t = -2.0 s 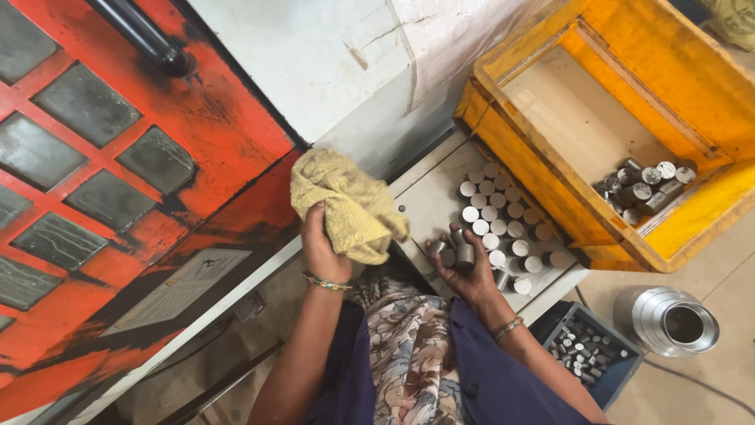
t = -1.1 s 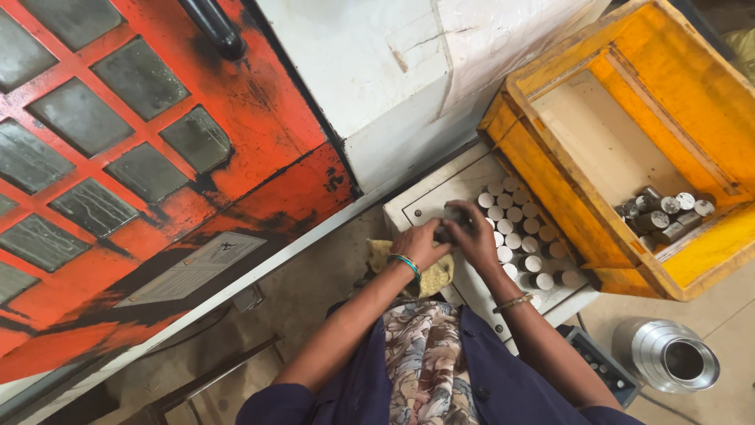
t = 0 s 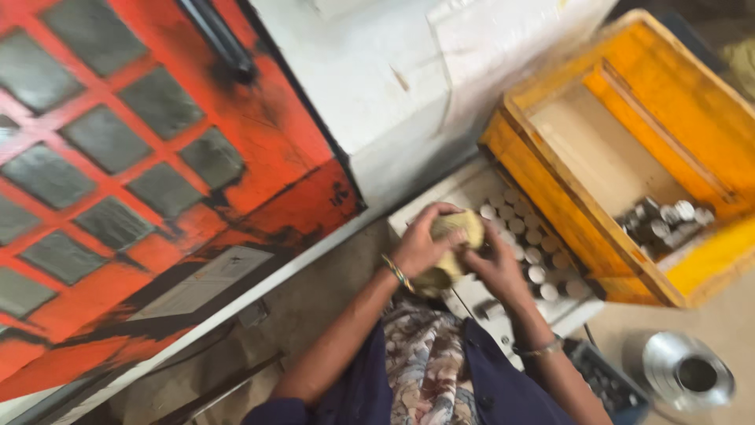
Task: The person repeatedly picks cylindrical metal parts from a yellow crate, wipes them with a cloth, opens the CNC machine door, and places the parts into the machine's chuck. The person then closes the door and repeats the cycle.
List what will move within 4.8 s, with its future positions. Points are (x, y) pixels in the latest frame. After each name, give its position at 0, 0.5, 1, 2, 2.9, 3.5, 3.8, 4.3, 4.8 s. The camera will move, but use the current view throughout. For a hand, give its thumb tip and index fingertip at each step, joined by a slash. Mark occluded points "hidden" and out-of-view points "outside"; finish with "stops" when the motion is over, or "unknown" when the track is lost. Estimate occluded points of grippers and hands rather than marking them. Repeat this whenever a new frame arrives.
yellow cloth: (449, 246) (488, 250) (501, 234) stops
red sliding machine door: (142, 189) (142, 189) (36, 138) outside outside outside outside outside outside
dull metal cylinder: hidden hidden (417, 276) (124, 395) (120, 92) (105, 52) (98, 32) (63, 25) (46, 27)
shiny machined metal cylinder: hidden hidden hidden outside outside (18, 12) (19, 15) (22, 20) (25, 25)
left hand: (463, 230)/(456, 207) (225, 1)/outside outside/(279, 0) outside outside outside outside outside outside
right hand: (463, 253)/(473, 218) (512, 237)/(518, 216) (460, 243)/(434, 241) (222, 340)/(222, 325) (124, 81)/(129, 73) (61, 10)/(87, 31) (109, 13)/(99, 21) (70, 24)/(70, 11) (51, 13)/(61, 21)

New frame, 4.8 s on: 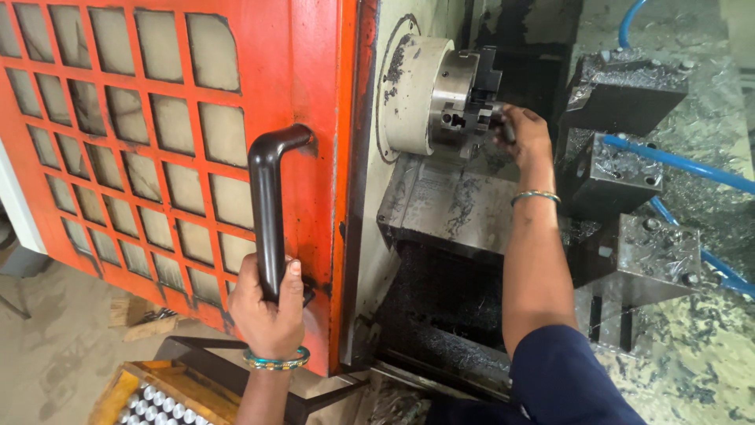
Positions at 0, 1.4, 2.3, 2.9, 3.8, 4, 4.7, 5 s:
red sliding machine door: (171, 171) (173, 180) (167, 181) (200, 148) (289, 151) (325, 152) (545, 241) (637, 300)
dull metal cylinder: (495, 113) (489, 113) (484, 112) (494, 118) (436, 126) (436, 126) hidden hidden
left hand: (294, 259)/(282, 261) (274, 259)/(264, 259) (269, 259)/(261, 261) (287, 266)/(278, 259) (383, 226)/(392, 203) (422, 234)/(426, 211) (586, 312)/(579, 282) (655, 347)/(644, 312)
right hand: (507, 104)/(504, 110) (498, 106)/(491, 119) (493, 104)/(486, 117) (500, 109)/(502, 117) outside outside outside unknown

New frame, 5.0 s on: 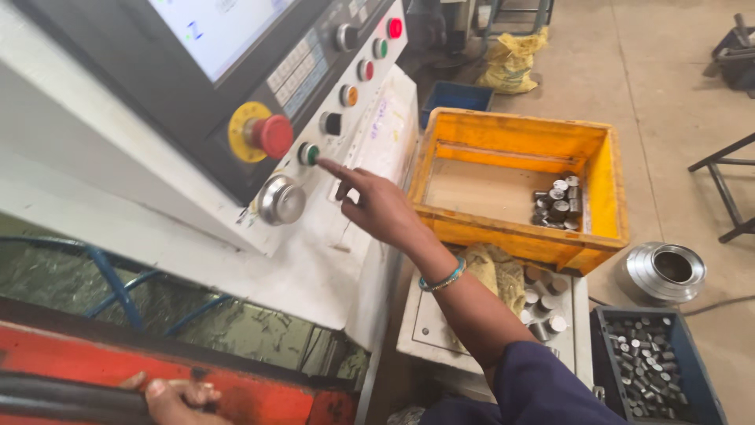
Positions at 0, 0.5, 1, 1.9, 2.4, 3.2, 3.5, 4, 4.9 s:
red sliding machine door: (147, 375) (89, 402) outside stops
shiny machined metal cylinder: (344, 190) (386, 305) (367, 349) outside outside outside outside outside outside
left hand: (158, 385)/(139, 384) (190, 341)/(151, 334) (312, 398)/(292, 380) outside outside outside outside outside outside
right hand: (348, 206)/(317, 152) (381, 284)/(364, 286) (375, 362)/(348, 337) outside outside outside outside outside outside

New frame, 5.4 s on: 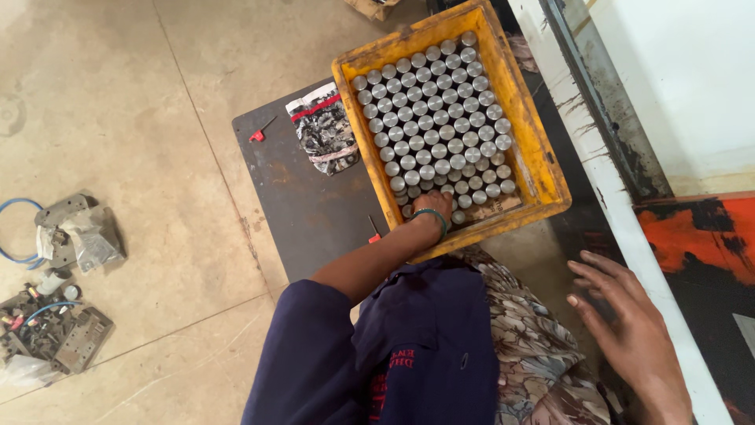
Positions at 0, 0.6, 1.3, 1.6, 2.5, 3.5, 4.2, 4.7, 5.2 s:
left hand: (442, 214)/(439, 199) (433, 221)/(432, 207) (455, 226)/(461, 223) (467, 221)/(474, 220) (568, 249)/(563, 239) outside outside outside outside
right hand: (572, 304)/(573, 264) (571, 304)/(570, 263) (572, 305)/(572, 264) (571, 310)/(577, 274) (696, 387)/(739, 373) outside outside outside outside

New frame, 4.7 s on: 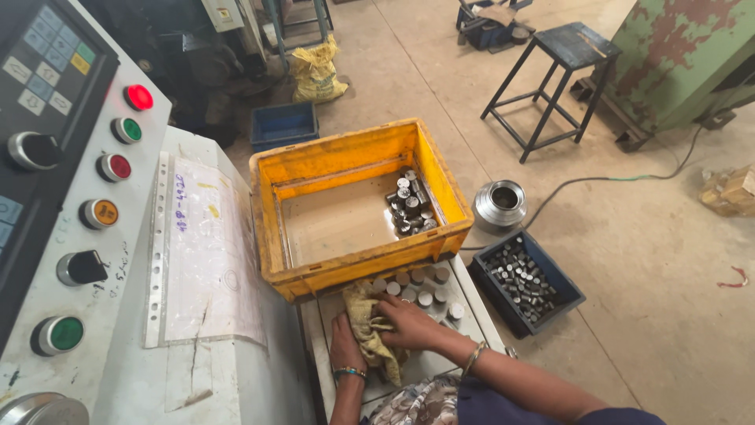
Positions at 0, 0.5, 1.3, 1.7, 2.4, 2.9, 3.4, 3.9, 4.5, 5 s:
yellow cloth: (370, 328) (378, 312) (389, 313) (379, 313) (380, 308) (365, 319) (370, 313) (353, 308) (365, 300) (395, 314)
dull metal cylinder: (355, 322) (352, 315) (364, 306) (358, 309) (369, 289) (361, 304) (354, 317) (351, 319) (349, 321) (336, 322)
left hand: (358, 327)/(347, 312) (372, 311)/(355, 293) (378, 310)/(364, 285) (375, 311)/(360, 286) (379, 307)/(362, 282) (335, 302)/(353, 289) (339, 303)/(353, 292) (337, 307)/(355, 289) (334, 314)/(341, 304) (322, 322)/(327, 305)
right hand: (384, 335)/(377, 312) (373, 304)/(373, 279) (375, 293)/(370, 281) (370, 292)/(365, 277) (374, 288)/(374, 271) (360, 322)/(356, 292) (364, 312)/(360, 283) (362, 325)/(345, 287) (369, 306)/(355, 278) (351, 332)/(331, 311)

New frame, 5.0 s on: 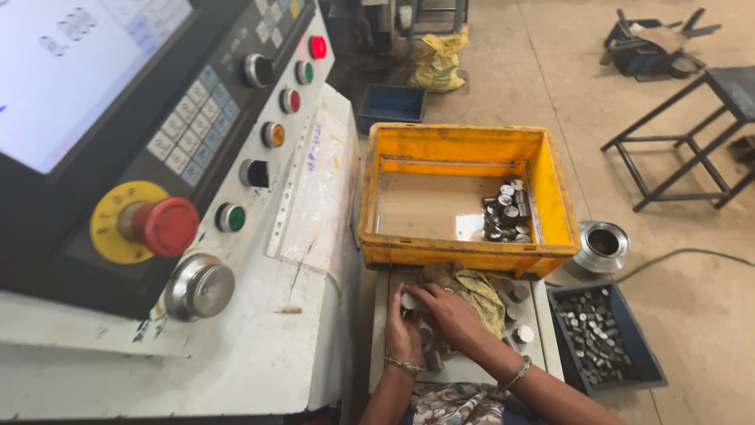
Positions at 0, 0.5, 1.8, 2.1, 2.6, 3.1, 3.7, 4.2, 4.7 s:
dull metal cylinder: (409, 301) (383, 303) (417, 319) (409, 329) (426, 352) (413, 364) (398, 375) (407, 370) (405, 374)
left hand: (395, 297)/(402, 283) (357, 324)/(357, 298) outside outside outside outside outside outside outside
right hand: (423, 314)/(411, 288) (386, 318)/(380, 294) (415, 312)/(410, 308) (417, 325)/(412, 320) (423, 336)/(415, 335) (417, 351)/(401, 342) (409, 386)/(390, 363) (417, 354)/(396, 371) (415, 358)/(394, 373)

